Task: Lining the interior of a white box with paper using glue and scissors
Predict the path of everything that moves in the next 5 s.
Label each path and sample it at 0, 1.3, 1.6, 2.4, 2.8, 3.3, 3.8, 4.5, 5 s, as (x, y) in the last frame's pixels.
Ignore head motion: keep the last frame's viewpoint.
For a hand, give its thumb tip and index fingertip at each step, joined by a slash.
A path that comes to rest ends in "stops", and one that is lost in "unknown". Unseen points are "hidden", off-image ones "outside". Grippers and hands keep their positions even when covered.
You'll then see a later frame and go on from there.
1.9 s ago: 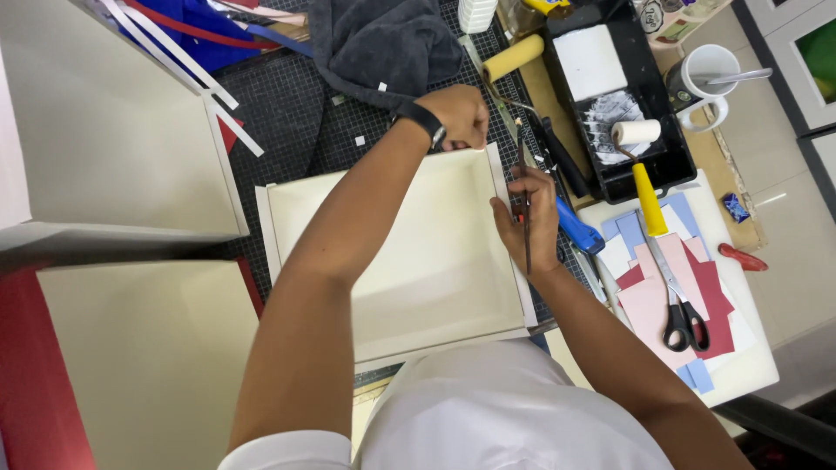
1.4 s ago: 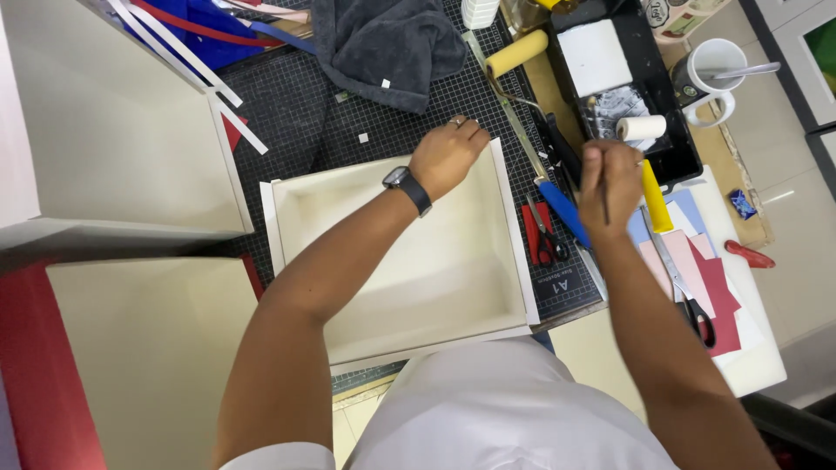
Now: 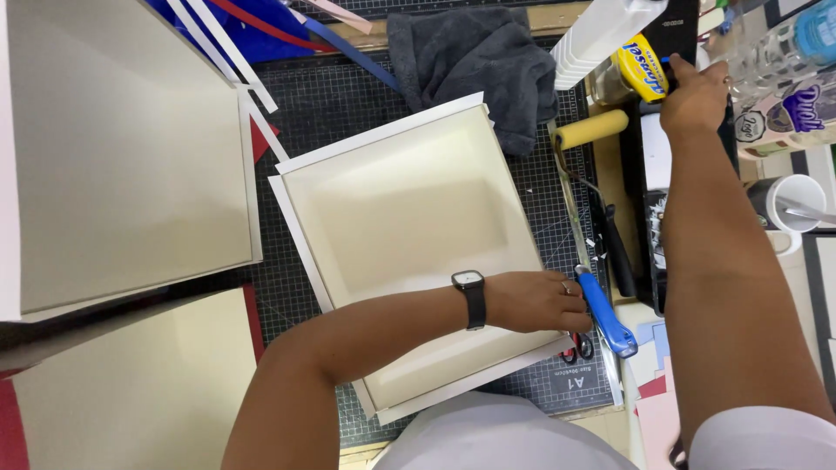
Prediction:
white box with paper flaps: (418, 255) (437, 298) (448, 309) (479, 332) (488, 336) (486, 336) (489, 336) (471, 306) (413, 271)
thin glue brush: hidden (670, 266) (683, 265) (714, 240) (417, 314) (409, 299) (413, 289) (562, 210) (685, 265)
left hand: (567, 314)/(583, 325) (571, 228)/(595, 205) (551, 215)/(570, 155) (348, 268)/(309, 229) (357, 274)/(311, 232) (357, 275)/(312, 232) (360, 276)/(315, 232) (430, 189)/(400, 158) (530, 259)/(513, 219)
right hand: (680, 97)/(676, 56) (642, 322)/(674, 311) (691, 311)/(697, 302) (722, 240)/(700, 240) (377, 318)/(378, 320) (375, 302)/(379, 305) (381, 291)/(382, 294) (538, 221)/(551, 219) (662, 260)/(669, 257)

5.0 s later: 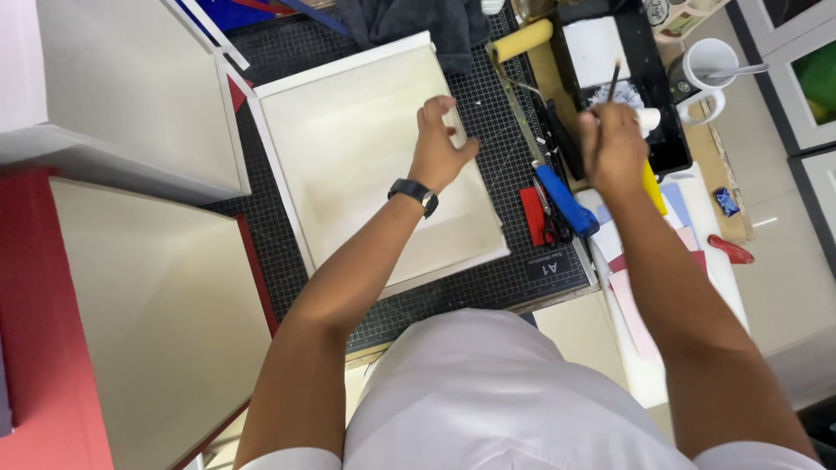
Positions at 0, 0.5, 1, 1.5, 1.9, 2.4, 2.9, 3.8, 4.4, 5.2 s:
white box with paper flaps: (375, 167) (356, 160) (359, 162) (362, 161) (360, 160) (360, 165) (364, 165) (361, 170) (359, 178) (359, 159)
thin glue brush: (605, 115) (618, 159) stops
red plastic squeegee: (533, 215) (533, 215) (535, 202) (526, 201) (526, 167) (507, 161) (540, 212) (534, 212) (542, 217) (542, 217)
left hand: (473, 139)/(452, 104) (436, 230)/(445, 197) (507, 157)/(491, 136) (509, 165)/(484, 145) (499, 157)/(482, 147) (484, 189)/(480, 155) (507, 173)/(506, 170) (508, 169)/(503, 169) (509, 170)/(502, 169) outside
right hand: (584, 114)/(592, 113) (626, 158)/(614, 146) (526, 220)/(549, 196) (529, 212)/(534, 193) (525, 176)/(536, 149) (506, 170)/(511, 146) (541, 223)/(552, 198) (534, 224)/(548, 199) (569, 131)/(585, 106) outside

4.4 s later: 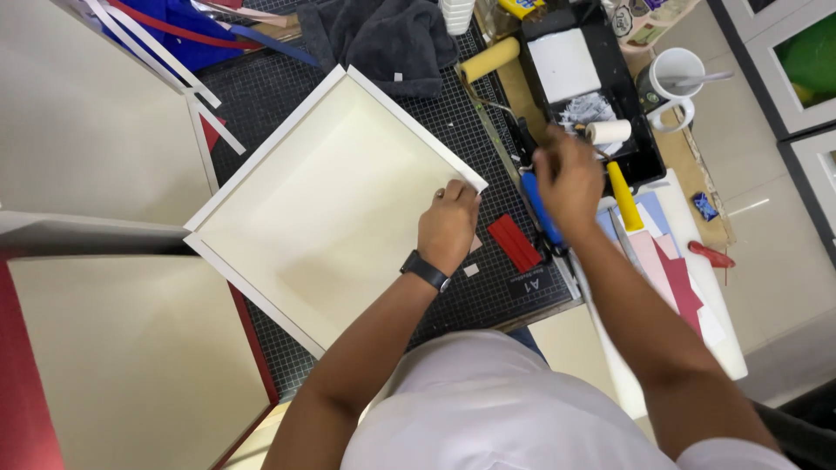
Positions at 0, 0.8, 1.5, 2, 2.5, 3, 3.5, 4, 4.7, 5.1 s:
white box with paper flaps: (334, 211) (332, 193) (332, 193) (332, 193) (332, 193) (342, 205) (360, 224) (358, 227) stops
red plastic squeegee: (515, 243) (515, 243) (515, 243) (515, 243) (515, 243) (515, 243) (515, 243) (515, 243) (520, 230) (537, 270)
white bone folder: hidden hidden hidden outside outside (514, 210) (521, 204) (542, 217) stops
left hand: (479, 198)/(473, 196) outside outside outside outside (462, 248)/(451, 221) (456, 297)/(457, 273) (502, 266)/(490, 266) (496, 290)/(490, 290) (499, 293)/(490, 285)
right hand: (536, 155)/(549, 131) outside outside outside (772, 106)/(745, 118) (531, 239)/(537, 230) (510, 240)/(512, 215) (493, 277)/(492, 271) (520, 248)/(532, 221) (539, 285)/(545, 250)

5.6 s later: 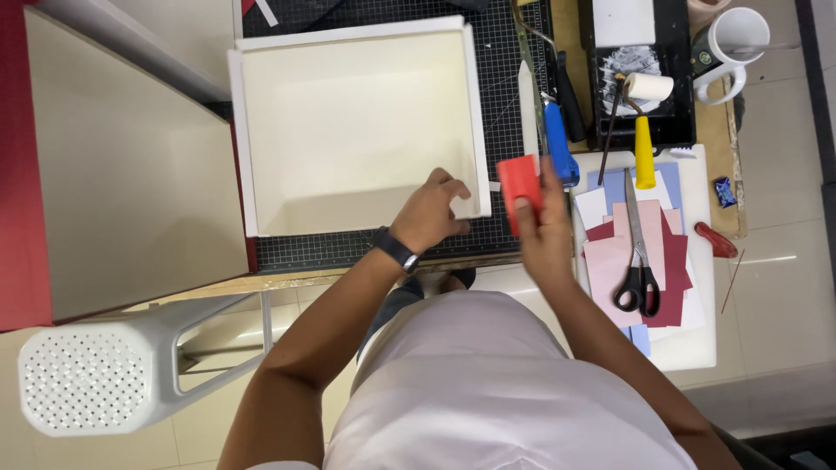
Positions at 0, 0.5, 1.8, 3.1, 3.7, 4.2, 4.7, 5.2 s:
white box with paper flaps: (359, 131) (365, 133) (358, 138) (360, 143) (358, 144) (343, 66) (316, 41) (335, 59)
red plastic squeegee: (520, 189) (542, 171) (480, 197) (510, 207) (547, 200) (546, 211) (546, 211) (514, 186)
left hand: (470, 229)/(466, 191) (484, 146)/(472, 109) (480, 157)/(471, 146) (500, 156)/(489, 162) (493, 124)/(482, 131) (345, 15)/(348, 19) (421, 58)/(418, 62) (452, 65)/(447, 77)
right hand: (521, 201)/(539, 160) (542, 178)/(557, 145) (495, 209)/(488, 180) (511, 218)/(523, 208) (548, 211)/(563, 181) (550, 173)/(552, 163) (578, 249)/(582, 248) (505, 211)/(510, 191)

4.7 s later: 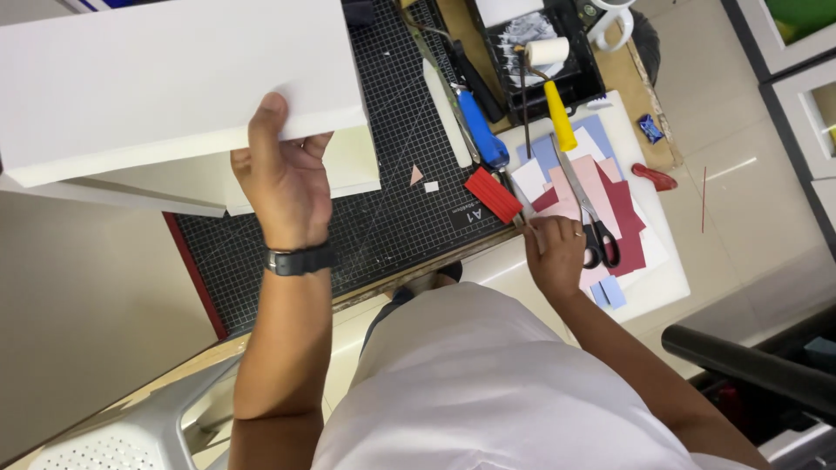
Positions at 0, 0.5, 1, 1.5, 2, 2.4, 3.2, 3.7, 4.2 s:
white box with paper flaps: (196, 104) (213, 122) (205, 122) (198, 111) (185, 151) (241, 174) (304, 241) (313, 251) (315, 253)
red plastic squeegee: (492, 195) (440, 184) (472, 158) stops
smaller black-handled scissors: (496, 174) (496, 174) (471, 167) (455, 191) (425, 175) (460, 155) (510, 271) (516, 268) (520, 276)
left hand: (276, 104)/(278, 106) (309, 101)/(315, 111) (315, 81)/(316, 65) (304, 54)/(321, 40) (301, 103)/(314, 88) (358, 136)/(357, 114) (427, 220)/(417, 198) (446, 226)/(434, 209) (454, 234)/(439, 216)
right hand: (524, 224)/(528, 223) (446, 207)/(445, 187) (480, 183)/(496, 175) (460, 208)/(461, 200) (418, 196)/(421, 194) (459, 171)/(459, 167) (507, 292)/(500, 289) (510, 285)/(514, 291) (513, 289)/(522, 297)

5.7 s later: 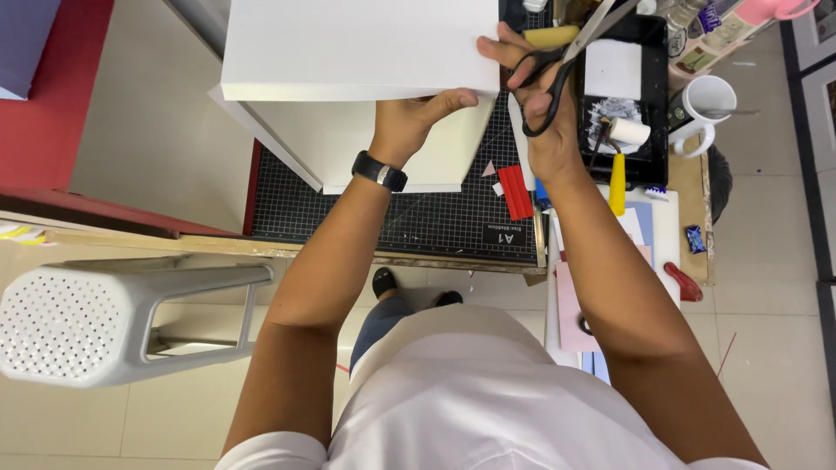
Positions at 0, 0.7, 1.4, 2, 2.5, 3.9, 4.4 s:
white box with paper flaps: (359, 81) (355, 82) (322, 95) (317, 100) (312, 100) (314, 101) (322, 93)
smaller black-handled scissors: (564, 59) (547, 66) (317, 223) (309, 214) (322, 217) (331, 134) (332, 120)
left hand: (475, 99)/(462, 69) (236, 110)/(189, 55) (261, 152)/(248, 113) (257, 153)/(247, 120) (255, 153)/(250, 126) (245, 143)/(243, 122) (280, 149)/(223, 70)
right hand: (543, 103)/(502, 67) (527, 78)/(518, 80) (301, 252)/(314, 263) (302, 244)/(302, 258) (310, 240)/(320, 263) (301, 171)/(332, 168) (305, 156)/(331, 160)

